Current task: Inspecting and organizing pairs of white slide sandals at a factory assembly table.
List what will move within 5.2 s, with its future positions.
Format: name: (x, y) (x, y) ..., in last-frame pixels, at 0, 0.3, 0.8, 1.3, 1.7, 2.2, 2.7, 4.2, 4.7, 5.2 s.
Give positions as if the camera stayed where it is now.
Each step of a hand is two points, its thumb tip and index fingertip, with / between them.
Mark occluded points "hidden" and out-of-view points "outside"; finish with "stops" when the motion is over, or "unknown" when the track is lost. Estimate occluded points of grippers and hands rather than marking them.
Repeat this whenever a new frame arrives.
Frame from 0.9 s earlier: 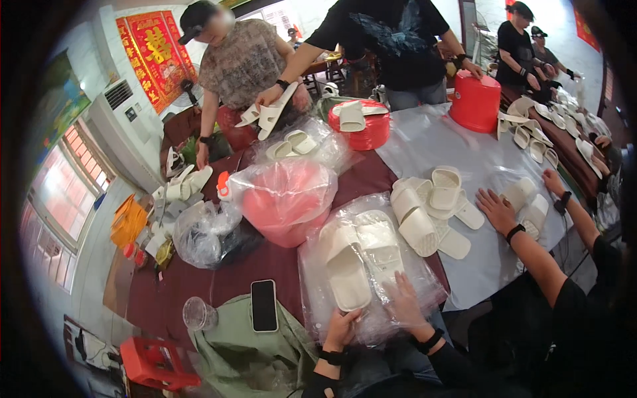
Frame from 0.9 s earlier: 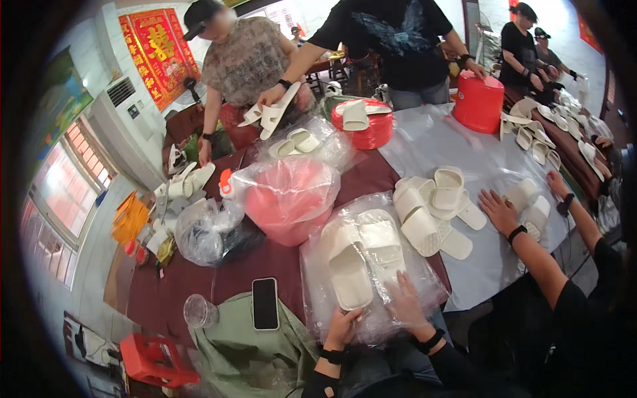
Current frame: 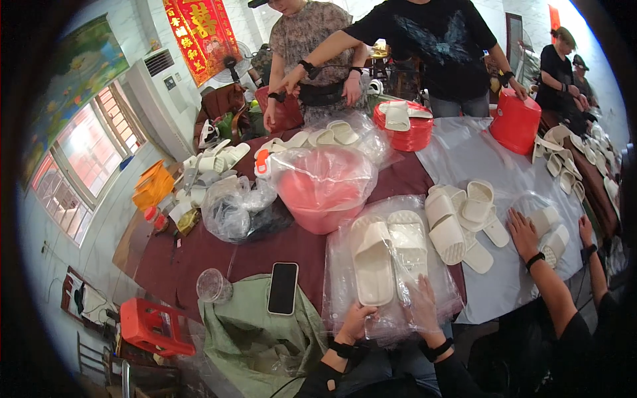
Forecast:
right hand: (407, 304)/(409, 285) (407, 304)/(408, 285) (411, 304)/(409, 285) (411, 304)/(410, 284) (410, 305)/(410, 284) (410, 304)/(410, 284) (387, 311)/(390, 293) (390, 311)/(396, 293) (414, 308)/(417, 290) (414, 310)/(418, 298)

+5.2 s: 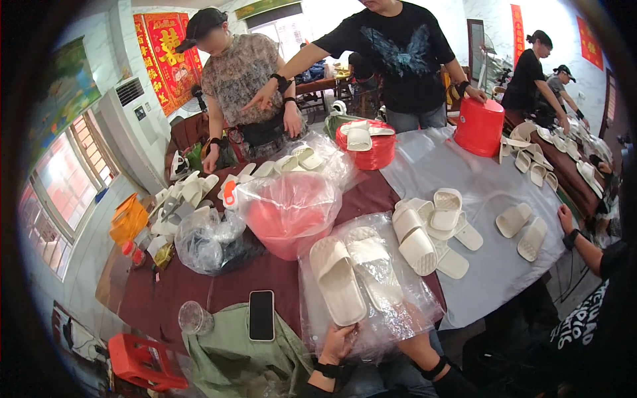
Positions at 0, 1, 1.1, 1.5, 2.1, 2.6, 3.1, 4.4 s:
white slide sandal: (336, 280) (336, 280) (336, 280) (336, 280) (339, 284) (341, 283) (325, 286) (320, 287)
white slide sandal: (373, 268) (373, 268) (373, 268) (372, 275) (370, 278) (372, 277) (357, 272) (356, 276)
clear plastic bag: (362, 285) (367, 289) (366, 288) (362, 290) (358, 289) (359, 289) (344, 288) (339, 291)
left hand: (354, 325)/(354, 315) (359, 326)/(360, 311) (357, 325)/(359, 311) (358, 324)/(363, 311) (367, 329)/(366, 315) (368, 328)/(369, 318) (354, 325)/(364, 321) (328, 327)/(341, 323)
right hand: (394, 323)/(396, 311) (431, 317)/(428, 307) (424, 316)/(420, 307) (395, 321)/(400, 306) (351, 350)/(365, 316) (371, 336)/(370, 320) (365, 333)/(360, 324) (349, 345)/(345, 331)

